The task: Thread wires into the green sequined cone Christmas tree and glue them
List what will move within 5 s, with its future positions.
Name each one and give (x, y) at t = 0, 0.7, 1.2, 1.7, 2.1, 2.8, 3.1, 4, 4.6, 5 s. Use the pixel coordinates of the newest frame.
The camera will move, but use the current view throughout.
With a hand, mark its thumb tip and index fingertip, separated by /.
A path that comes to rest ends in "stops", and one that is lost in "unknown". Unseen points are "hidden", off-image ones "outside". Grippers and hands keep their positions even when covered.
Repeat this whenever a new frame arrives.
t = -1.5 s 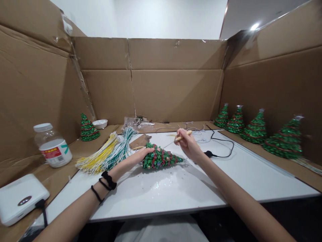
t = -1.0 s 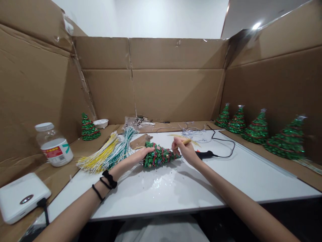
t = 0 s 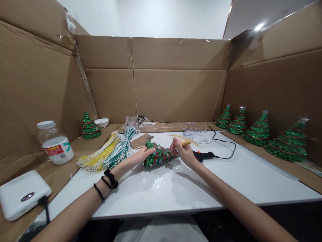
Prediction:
wooden-handled awl: (184, 144) (176, 139) (177, 140) (184, 143) (183, 145) (182, 143) stops
right hand: (174, 138)/(172, 154) (167, 134)/(169, 150) (167, 136)/(169, 151) (178, 135)/(173, 151) (175, 137)/(171, 152) stops

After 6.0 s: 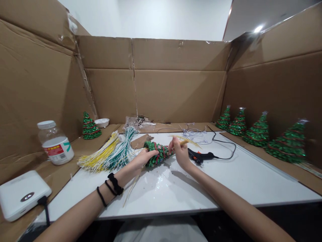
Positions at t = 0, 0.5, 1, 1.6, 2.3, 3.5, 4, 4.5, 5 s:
wooden-handled awl: (183, 143) (182, 143) (182, 143) (181, 144) (180, 146) (190, 142) (182, 144) (175, 145) (175, 145)
left hand: (161, 152)/(163, 150) (160, 151)/(162, 149) (159, 151)/(161, 150) (159, 150)/(160, 150) (158, 150)/(156, 153) (149, 170)/(145, 159) (156, 151)/(155, 154) (153, 138)/(155, 142) (145, 137)/(150, 143)
right hand: (174, 136)/(171, 152) (173, 137)/(170, 152) (172, 137)/(170, 152) (171, 139)/(169, 153) (170, 139)/(168, 153) (176, 135)/(171, 148) (173, 139)/(172, 143) (172, 140)/(172, 147) (189, 142)/(186, 143)

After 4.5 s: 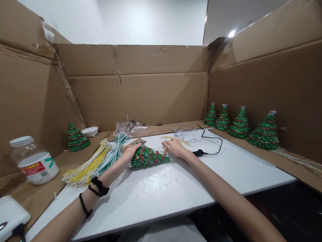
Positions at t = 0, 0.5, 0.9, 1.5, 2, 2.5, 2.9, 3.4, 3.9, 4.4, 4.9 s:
green sequined cone Christmas tree: (146, 157) (143, 157) (139, 152) stops
thin yellow wire: (175, 138) (175, 138) (174, 139) (177, 136) (173, 118) (149, 134) (141, 171) (146, 174) (146, 171) (141, 176) (150, 186)
thin yellow wire: hidden hidden hidden hidden (169, 123) (150, 136) (137, 177) hidden hidden hidden (147, 192)
left hand: (143, 143)/(146, 147) (134, 143)/(141, 148) (126, 141)/(130, 146) (112, 138)/(104, 128) (138, 153)/(145, 149) (142, 150)/(146, 144) (143, 154)/(139, 169) (151, 161)/(156, 176) (151, 159)/(158, 170) (150, 157)/(150, 166) (153, 159)/(153, 171)
right hand: (163, 143)/(163, 149) (180, 143)/(178, 144) (185, 143)/(183, 143) (187, 134)/(186, 133) (187, 120)/(186, 122) (166, 134)/(166, 136) (154, 141)/(149, 148) (149, 152)/(152, 156) (153, 149)/(158, 153) (149, 156)/(154, 162) (154, 155)/(159, 160)

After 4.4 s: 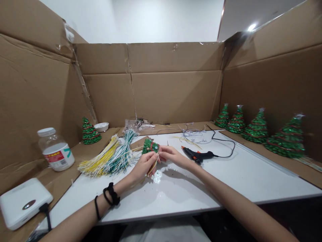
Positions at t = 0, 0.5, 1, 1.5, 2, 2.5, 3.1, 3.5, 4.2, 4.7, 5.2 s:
thin yellow wire: (150, 171) (160, 182) (149, 184) (145, 184) (148, 185) (149, 187) (157, 172) (149, 165) (151, 189) (150, 191) (149, 193)
thin yellow wire: hidden (157, 188) (155, 188) (154, 186) (157, 184) (161, 184) (164, 154) (190, 139) (185, 141) stops
left hand: (159, 154)/(159, 163) (162, 156)/(161, 168) (159, 154)/(161, 165) (155, 151)/(156, 161) (156, 151)/(155, 160) (157, 151)/(156, 161) (146, 147)/(149, 154) (149, 150)/(149, 161) (162, 156)/(159, 163) (163, 156)/(159, 165) (163, 156)/(158, 167)
right hand: (159, 153)/(163, 159) (163, 153)/(168, 157) (159, 156)/(163, 161) (157, 155)/(158, 157) (155, 155)/(156, 155) (158, 154)/(158, 154) (178, 129)/(180, 131) (211, 119)/(209, 119) (161, 154)/(160, 155) stops

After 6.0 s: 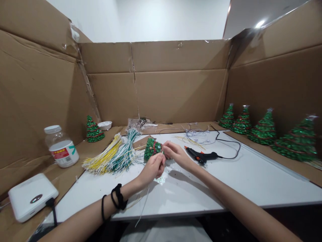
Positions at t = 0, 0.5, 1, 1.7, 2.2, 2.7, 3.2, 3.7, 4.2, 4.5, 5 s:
thin yellow wire: (149, 188) (151, 191) (153, 185) (168, 130) (149, 139) (148, 143) (146, 146) (145, 148) hidden hidden hidden
left hand: (164, 154)/(163, 163) (164, 158)/(164, 166) (165, 155)/(164, 164) (150, 139)/(148, 144) (152, 138)/(150, 142) (150, 140)/(148, 146) (149, 147)/(150, 149) (151, 149)/(151, 152) stops
right hand: (163, 147)/(166, 154) (161, 153)/(167, 158) (163, 150)/(164, 157) (192, 125)/(194, 133) (153, 138)/(152, 141) (153, 142)/(152, 144) (156, 144)/(155, 147) (157, 145)/(156, 148) (158, 146)/(159, 152) (155, 147)/(157, 152) (160, 148)/(153, 144)

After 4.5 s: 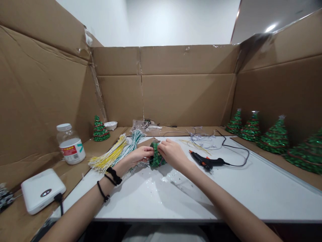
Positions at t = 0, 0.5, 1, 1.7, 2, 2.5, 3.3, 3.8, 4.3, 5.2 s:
left hand: (158, 153)/(156, 156) (159, 152)/(158, 155) (159, 153)/(159, 155) (150, 154)/(149, 158) (144, 156)/(142, 160) (149, 154)/(148, 160) (155, 152)/(156, 155) (156, 160)/(155, 161) (157, 156)/(158, 158) (159, 156)/(159, 158)
right hand: (160, 148)/(162, 155) (165, 150)/(158, 146) (164, 149)/(158, 148) (156, 156)/(155, 147) (156, 157)/(155, 148) (158, 149)/(160, 149) (162, 144)/(169, 150) (160, 143)/(164, 149) (162, 142)/(164, 149) (161, 146)/(164, 153)

